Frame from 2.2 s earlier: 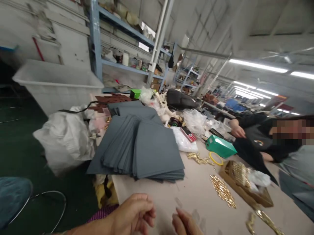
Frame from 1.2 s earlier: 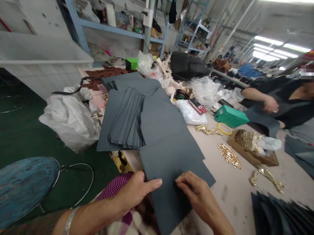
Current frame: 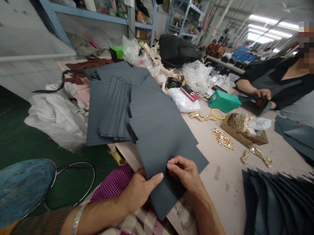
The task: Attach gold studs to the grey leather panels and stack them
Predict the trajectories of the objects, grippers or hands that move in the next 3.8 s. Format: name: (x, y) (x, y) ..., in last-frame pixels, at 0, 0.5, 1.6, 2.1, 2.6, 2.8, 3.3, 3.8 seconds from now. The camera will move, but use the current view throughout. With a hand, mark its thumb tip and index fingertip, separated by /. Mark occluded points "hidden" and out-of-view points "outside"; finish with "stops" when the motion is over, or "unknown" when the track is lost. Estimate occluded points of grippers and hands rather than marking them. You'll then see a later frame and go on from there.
grey leather panel: (168, 164) (177, 166) (181, 159) (179, 160) (186, 167) (187, 164) (188, 163) (187, 166)
left hand: (165, 174)/(165, 164) (167, 171)/(171, 171) (157, 173)/(155, 178) (167, 164)/(170, 160) (152, 170)/(173, 162) (151, 177)/(172, 163) (151, 181)/(173, 165) (155, 182)/(175, 166)
right hand: (167, 165)/(169, 167) (168, 160)/(171, 165) (169, 160)/(168, 162) (169, 158)/(169, 160) (195, 151)/(190, 153) (229, 151)/(226, 150) (230, 147)/(228, 149) (231, 145)/(228, 146)

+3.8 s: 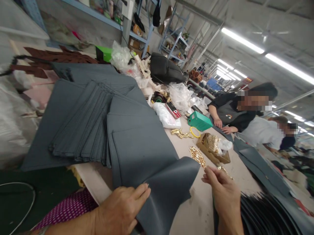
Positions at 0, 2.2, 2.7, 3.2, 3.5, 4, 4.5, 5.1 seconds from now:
grey leather panel: (164, 195) (192, 208) outside outside stops
grey leather panel: (140, 150) (140, 150) (140, 150) (140, 150) (140, 150) (145, 164) (145, 170) (143, 185)
right hand: (205, 168)/(203, 168) (159, 224)/(169, 199) unknown

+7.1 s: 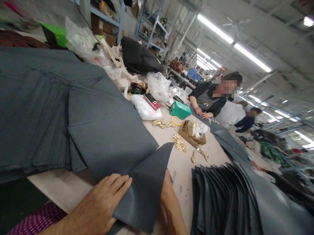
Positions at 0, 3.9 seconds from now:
grey leather panel: (145, 189) outside
left hand: (105, 211)/(133, 181) (164, 182)/(165, 173)

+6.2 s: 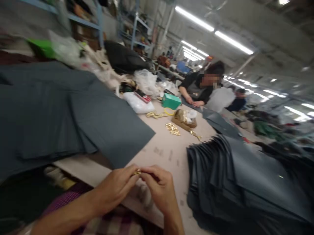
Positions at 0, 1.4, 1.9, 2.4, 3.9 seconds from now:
grey leather panel: (120, 134) (120, 134) (120, 134) (120, 134) (126, 165)
strip of gold studs: (138, 172) (127, 174) (127, 173) (121, 163) (91, 172)
right hand: (140, 174)/(135, 170) (132, 174)/(130, 173) (131, 179)/(124, 171) (125, 167)/(119, 167) (124, 167)/(124, 169)

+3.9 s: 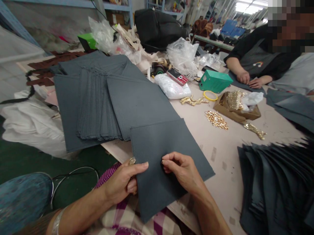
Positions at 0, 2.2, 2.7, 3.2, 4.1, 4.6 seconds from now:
grey leather panel: (167, 163) hidden hidden (182, 155) (181, 150) (179, 152)
strip of gold studs: (132, 161) hidden hidden (158, 170) (160, 173) (161, 174)

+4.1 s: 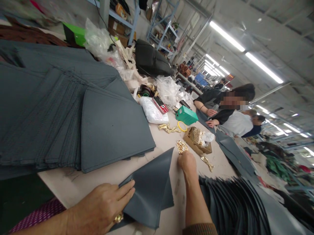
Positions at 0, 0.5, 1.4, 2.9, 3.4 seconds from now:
grey leather panel: (150, 186) (148, 189) (148, 182) (197, 232) outside
left hand: (111, 207)/(135, 193) (123, 209)/(130, 200) (123, 210)/(124, 206) unknown
right hand: (183, 156)/(181, 157) (168, 167)/(168, 166) (132, 180)/(131, 186) (244, 197)/(237, 188) outside

